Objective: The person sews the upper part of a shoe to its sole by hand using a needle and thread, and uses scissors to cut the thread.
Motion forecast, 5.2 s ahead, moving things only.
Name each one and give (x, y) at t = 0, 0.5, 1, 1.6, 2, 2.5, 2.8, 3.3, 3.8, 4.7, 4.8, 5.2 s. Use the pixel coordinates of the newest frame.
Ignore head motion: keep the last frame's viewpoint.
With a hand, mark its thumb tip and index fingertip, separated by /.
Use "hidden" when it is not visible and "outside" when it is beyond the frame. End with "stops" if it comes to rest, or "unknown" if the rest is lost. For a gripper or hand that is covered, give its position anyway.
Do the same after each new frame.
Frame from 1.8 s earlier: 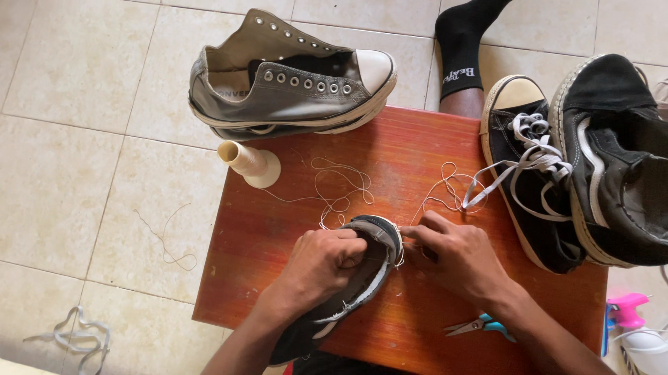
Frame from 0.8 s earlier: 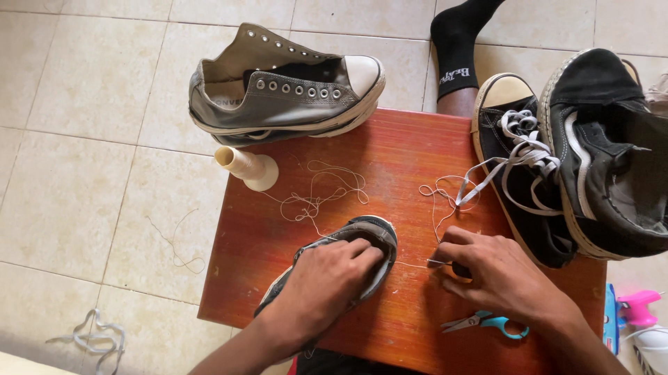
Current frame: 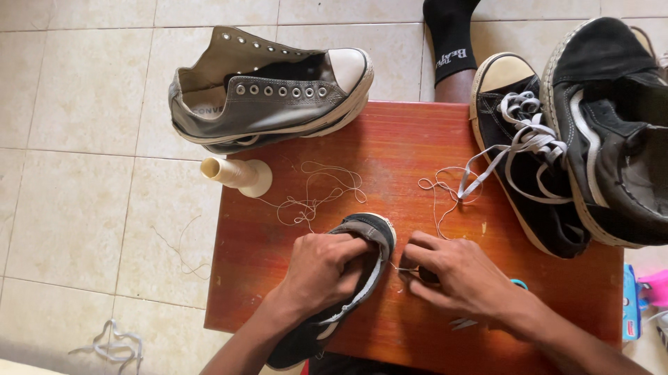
black-handled sewing awl: (426, 274) (427, 270) (422, 272) (420, 269) (413, 266) stops
cream sewing thread: (397, 267) (398, 261) (397, 260) (397, 257) (396, 256) (396, 256) (329, 240) (331, 238) (324, 228) (322, 234) (322, 233) (394, 257)
left hand: (361, 262)/(369, 256) (359, 260)/(368, 256) (369, 261)/(370, 251) (361, 264)/(357, 255) (372, 262)/(359, 255) (372, 261)/(358, 254) (349, 273)/(344, 280) (373, 306)/(376, 297) (371, 252)/(362, 254) (367, 261)/(376, 254) (363, 261)/(379, 253) (363, 254)/(371, 253)
right hand: (409, 280)/(413, 275) (410, 268)/(414, 265) (411, 278)/(397, 261) (410, 273)/(397, 255) (402, 266)/(405, 261) (402, 264)/(411, 260) (402, 266)/(409, 261) (402, 268)/(410, 263) (402, 268)/(403, 261) (399, 261)/(406, 258) (395, 260)/(409, 260) (397, 255)/(417, 262)

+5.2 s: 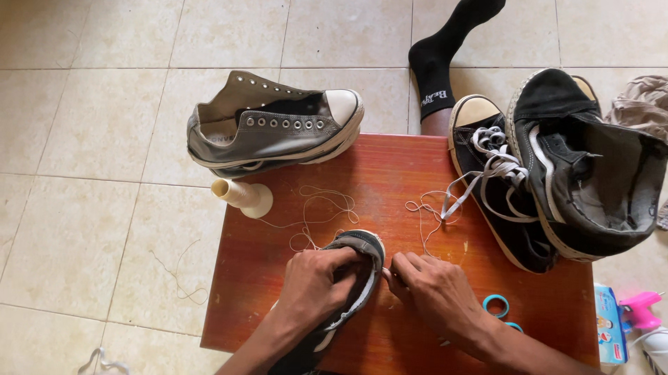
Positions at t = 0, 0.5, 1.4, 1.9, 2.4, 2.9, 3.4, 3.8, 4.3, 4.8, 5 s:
black-handled sewing awl: (402, 280) (413, 276) (426, 274) (436, 279) (435, 267) (419, 274) (433, 272) (465, 273) (507, 247) (458, 248) (439, 247)
cream sewing thread: (384, 271) (394, 270) (392, 272) (394, 275) (392, 273) (388, 268) (392, 270) (396, 269) (408, 260) (397, 241) (395, 245)
left hand: (356, 269)/(363, 268) (355, 270)/(360, 265) (355, 270)/(354, 268) (347, 271)/(349, 267) (351, 268)/(346, 267) (348, 265)/(341, 266) (350, 268)/(342, 269) (351, 264)/(348, 266) (351, 266)/(343, 267) stops
right hand: (388, 272)/(407, 278) (386, 276)/(423, 273) (395, 280)/(400, 265) (412, 290)/(427, 293) (404, 271)/(413, 277) (391, 274)/(387, 263) (408, 277)/(416, 282) (453, 278)/(462, 288) (471, 245)/(467, 192) (431, 234)/(430, 228) (416, 235)/(411, 228)

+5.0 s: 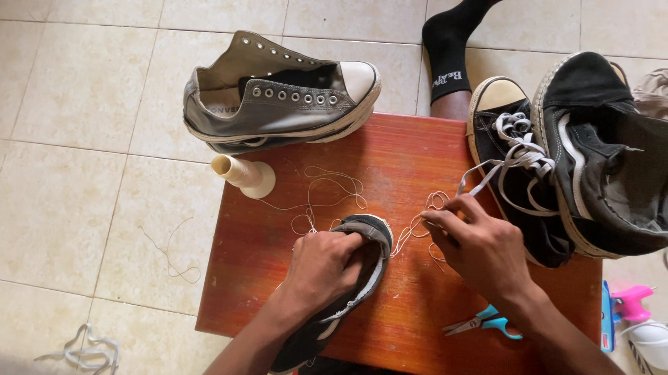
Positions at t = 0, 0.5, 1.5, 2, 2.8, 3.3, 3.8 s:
black-handled sewing awl: (453, 237) (470, 238) (519, 238) (465, 246) (463, 243) (470, 237) (479, 231)
right hand: (428, 224)/(424, 217) (424, 225)/(413, 223) (528, 191)/(522, 202) (431, 241)/(437, 234) (433, 235)/(440, 235) (425, 235)/(437, 234) (454, 211)/(449, 191)

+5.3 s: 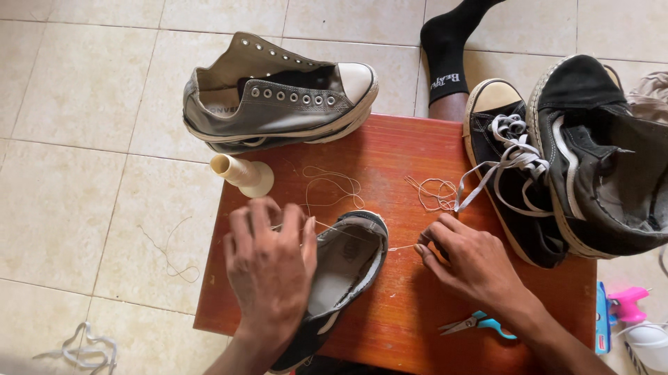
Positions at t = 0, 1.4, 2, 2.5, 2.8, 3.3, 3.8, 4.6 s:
black-handled sewing awl: (441, 250) (427, 263) (424, 261) (422, 258) (418, 257) (418, 256) (416, 255) (402, 247)
cream sewing thread: (400, 248) (395, 255) (394, 254) (394, 247) (391, 248) (391, 247) (389, 247) (387, 238)
left hand: (309, 223)/(293, 225) (347, 249)/(347, 258) (341, 252)/(347, 256) (365, 250)/(342, 257) (362, 251)/(340, 258) (359, 250)/(337, 255) (357, 254)/(339, 250) (364, 255)/(356, 246)
right hand: (419, 248)/(429, 248) (411, 267)/(425, 267) (408, 266)/(415, 262) (405, 261)/(395, 244) (400, 262)/(395, 247) (399, 258)/(395, 246) (400, 253)/(402, 256) (384, 246)/(390, 244)

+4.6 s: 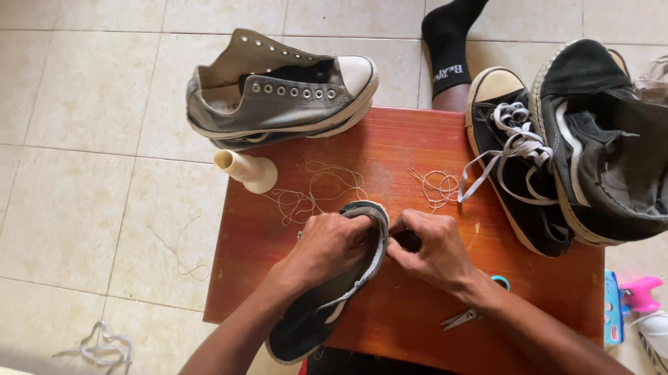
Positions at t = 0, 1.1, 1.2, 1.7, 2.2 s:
black-handled sewing awl: (406, 240) (407, 275) stops
cream sewing thread: (390, 231) (329, 219) (332, 218) (326, 223) (326, 224)
left hand: (368, 249)/(359, 240) (351, 301)/(341, 287) (355, 303)/(353, 298) (360, 255)/(350, 258) (366, 256)/(354, 261)
right hand: (388, 240)/(394, 237) (393, 273)/(395, 266) stops

